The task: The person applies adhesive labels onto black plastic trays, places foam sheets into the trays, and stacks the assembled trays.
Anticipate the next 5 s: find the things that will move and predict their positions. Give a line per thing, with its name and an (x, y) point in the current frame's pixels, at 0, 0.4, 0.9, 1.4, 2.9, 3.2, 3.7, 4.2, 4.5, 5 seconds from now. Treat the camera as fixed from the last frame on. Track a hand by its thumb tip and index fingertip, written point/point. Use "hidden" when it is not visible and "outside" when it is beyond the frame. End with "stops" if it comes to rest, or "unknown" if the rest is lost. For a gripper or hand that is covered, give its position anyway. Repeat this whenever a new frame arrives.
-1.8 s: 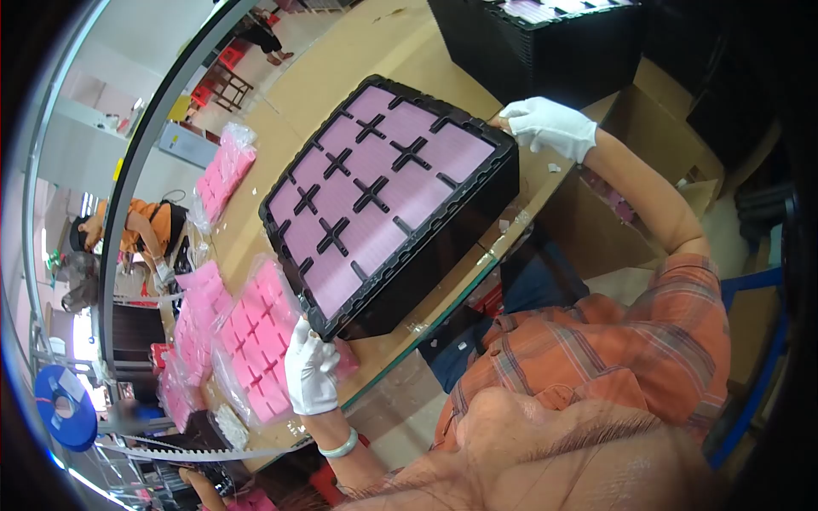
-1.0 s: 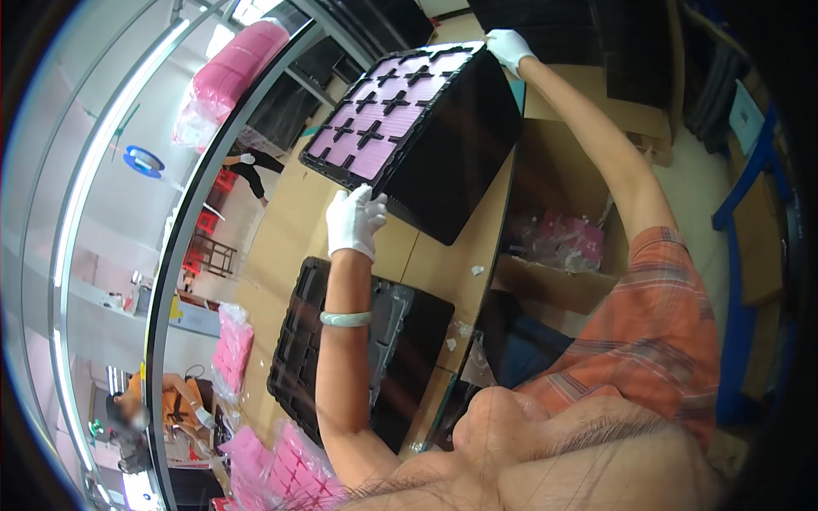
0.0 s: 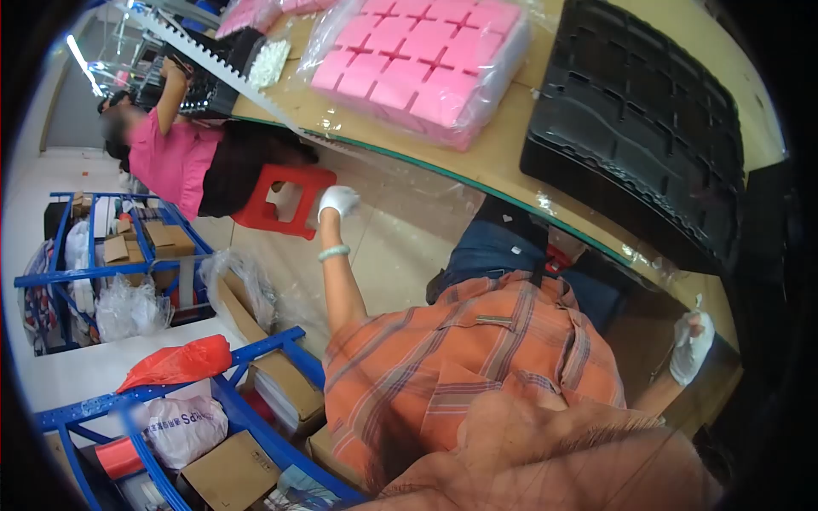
white adhesive label strip: (236, 87) (236, 87) (328, 144) (445, 165) (409, 130) (417, 131) (506, 135) (409, 55) (392, 53) (478, 97)
left hand: (365, 195)/(364, 194) (379, 162)/(383, 165) (361, 154)/(387, 154) (551, 186)/(549, 180) (508, 167)/(509, 163) (533, 179)/(532, 174) (587, 208)/(584, 202) (511, 94)/(507, 95) (498, 93)/(494, 95) (510, 94)/(507, 98)
right hand: (700, 327)/(688, 320) (544, 258)/(546, 270) (443, 210)/(445, 190) (588, 210)/(589, 200) (588, 115)/(591, 116) (634, 291)/(637, 278) (618, 225)/(622, 216) (599, 14)/(606, 16) (593, 15)/(597, 14) (590, 16)/(602, 14)

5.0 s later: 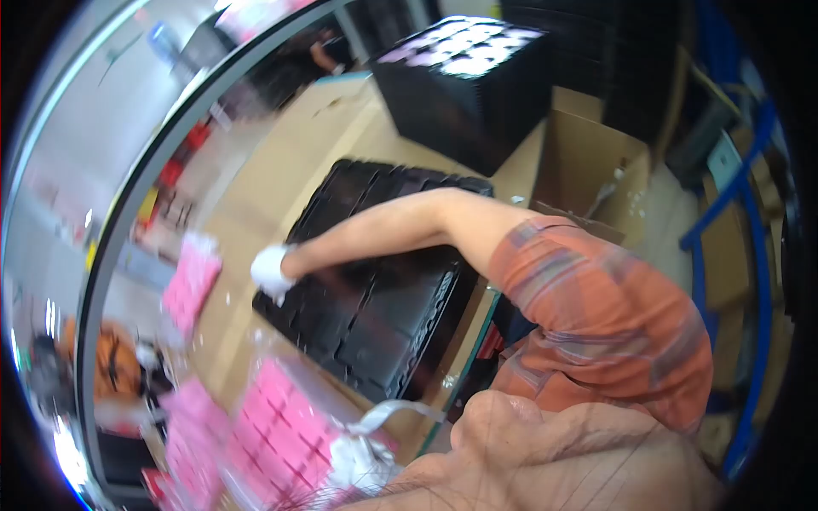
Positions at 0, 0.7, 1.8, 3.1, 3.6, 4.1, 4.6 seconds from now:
white adhesive label strip: (351, 441) (374, 474) (418, 375) (409, 369) (390, 384) (344, 431) (303, 449)
left hand: (351, 414)/(354, 415) (424, 375)/(422, 378) (486, 306)/(485, 302) (479, 312)/(486, 314) (455, 304)/(458, 301) (416, 349)/(413, 352) (377, 389)/(376, 395)
right hand: (278, 300)/(275, 286) (448, 336)/(431, 332) (490, 247)/(489, 240) (510, 197)/(507, 193) (478, 275)/(474, 270) (352, 174)/(352, 171) (346, 173)/(345, 173)

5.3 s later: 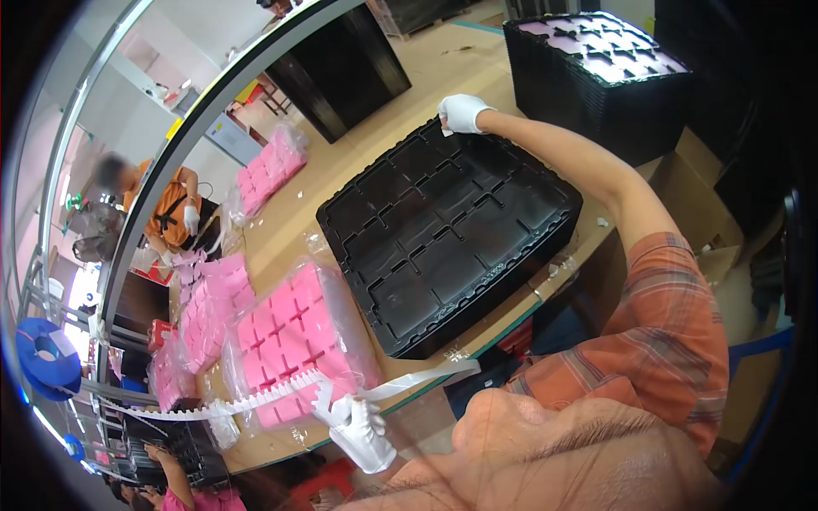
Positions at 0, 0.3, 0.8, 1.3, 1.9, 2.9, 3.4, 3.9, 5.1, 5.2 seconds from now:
white adhesive label strip: (275, 392) (278, 390) (275, 387) (194, 463) stops
pink slotted foam sheet: (289, 345) (289, 345) (289, 345) (289, 345) (292, 350) (295, 357) (286, 346) (298, 342) (286, 311) (277, 308)
left hand: (360, 395)/(362, 398) (358, 396)/(359, 399) (355, 396)/(359, 398) outside (313, 323)/(303, 318) (280, 325)/(278, 323) (232, 368)/(221, 365) (231, 336)/(232, 338) (243, 324)/(233, 306) (226, 335)/(214, 313)
right hand: (446, 127)/(448, 123) (445, 125)/(449, 122) (451, 133)/(455, 131) (614, 189)/(617, 195) (516, 300)/(476, 272) (268, 296)/(304, 312) (274, 301)/(281, 303) (296, 268)/(296, 273) (306, 258)/(306, 258) (307, 243)/(307, 245)

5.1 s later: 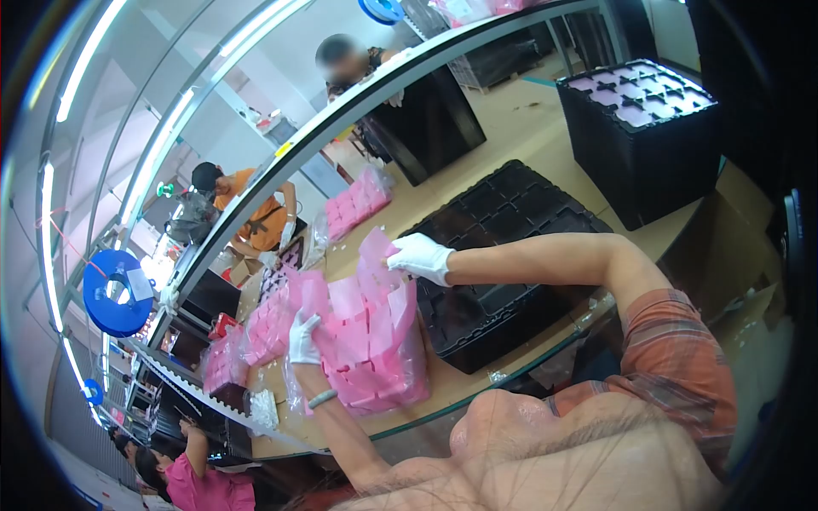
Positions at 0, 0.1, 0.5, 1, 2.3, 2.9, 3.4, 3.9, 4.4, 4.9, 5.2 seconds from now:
black plastic tray: (511, 243) (511, 243) (511, 243) (511, 243) (511, 243) (511, 243) (511, 243) (511, 243) (502, 262) (501, 255) (504, 255)
pink slotted foam sheet: (358, 313) (352, 306) (387, 281) (514, 280) (503, 262) (502, 261) (499, 256) (499, 256) (507, 253) (506, 246) (511, 247)
left hand: (317, 317)/(311, 302) (302, 319)/(295, 301) (285, 302)/(285, 296) (380, 251)/(379, 248) (412, 249)/(399, 231) (430, 246)/(425, 242) (416, 253)/(413, 254) (466, 328)/(454, 318) (419, 347)/(416, 337) (427, 350)/(422, 340) (426, 346)/(422, 335)
right hand: (385, 265)/(385, 266) (389, 251)/(388, 254) (432, 187)/(429, 193) (540, 147)/(531, 147) (524, 177)/(513, 162) (512, 189)/(511, 183) (534, 169)/(536, 176) (579, 251)/(577, 230) (609, 219)/(604, 219) (613, 223)/(607, 228) (622, 225)/(611, 224)

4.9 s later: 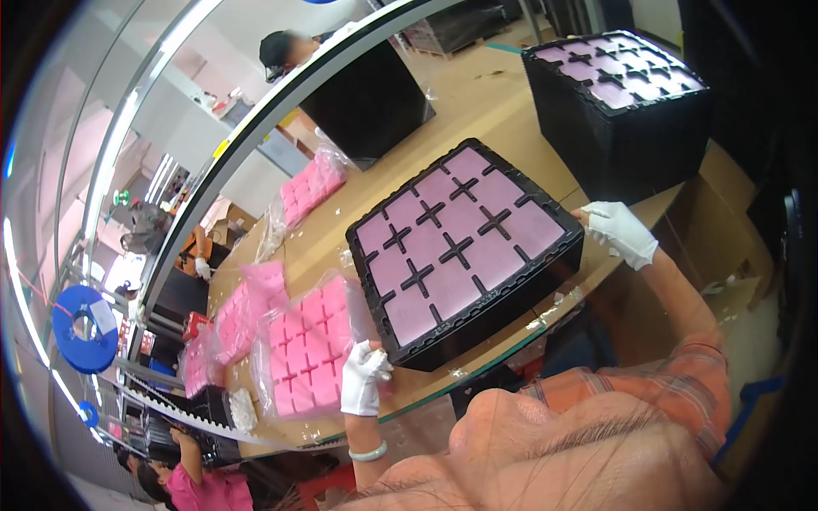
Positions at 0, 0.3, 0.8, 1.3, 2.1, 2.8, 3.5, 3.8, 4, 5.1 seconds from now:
black plastic tray: (458, 243) (460, 245) (455, 216) (603, 63) (636, 80) (611, 67) stops
white adhesive label strip: (211, 425) (211, 425) (211, 425) (211, 425) (211, 425) (211, 425) (211, 425) (297, 449) (296, 415) (309, 393)
pink slotted foam sheet: (458, 243) (461, 245) (457, 217) (607, 63) (638, 80) (610, 67) stops
left hand: (382, 353)/(377, 341) (378, 352)/(375, 338) (376, 355)/(360, 317) (544, 93)/(544, 90) (607, 113)/(593, 113) (392, 440)/(399, 436) (367, 428)/(367, 427) (364, 443)/(368, 440) (355, 399)/(355, 388) (379, 368)/(364, 347)
right hand: (582, 216)/(576, 219) (593, 218)/(580, 215) (620, 186)/(607, 176) (702, 72)/(700, 86) (715, 94)/(715, 97) (575, 268)/(576, 264) (448, 371)/(427, 351) (443, 167)/(412, 88) (434, 239)/(404, 201) (396, 310)/(402, 304)

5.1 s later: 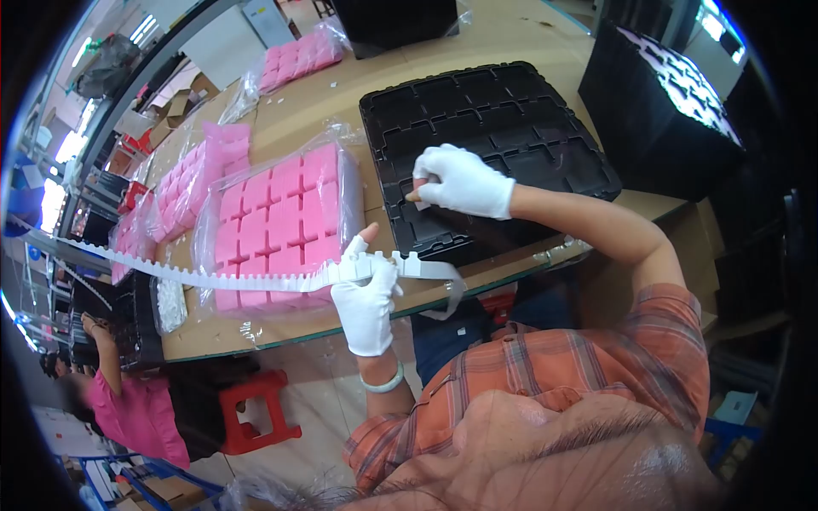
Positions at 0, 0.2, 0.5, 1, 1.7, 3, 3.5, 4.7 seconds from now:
white adhesive label strip: (294, 282) (287, 272) (287, 269) (289, 267) (274, 266) (277, 230) (286, 274) (261, 228)
small white label tab: (421, 204) (431, 202) (430, 197) (426, 210) (521, 377) (521, 377) (521, 377) hidden
left hand: (392, 260)/(374, 230) (379, 256)/(362, 229) (377, 248)/(364, 222) (375, 238)/(366, 217) (368, 235)/(362, 207) (370, 206)/(370, 187) (396, 230)/(397, 229) (344, 234)/(346, 236)
right hand: (423, 193)/(431, 188) (423, 192)/(426, 188) (425, 181)/(425, 181) (423, 197)/(417, 190) (431, 268)/(421, 239) (451, 210)/(435, 208) (441, 222)/(441, 212) (390, 105)/(394, 102)

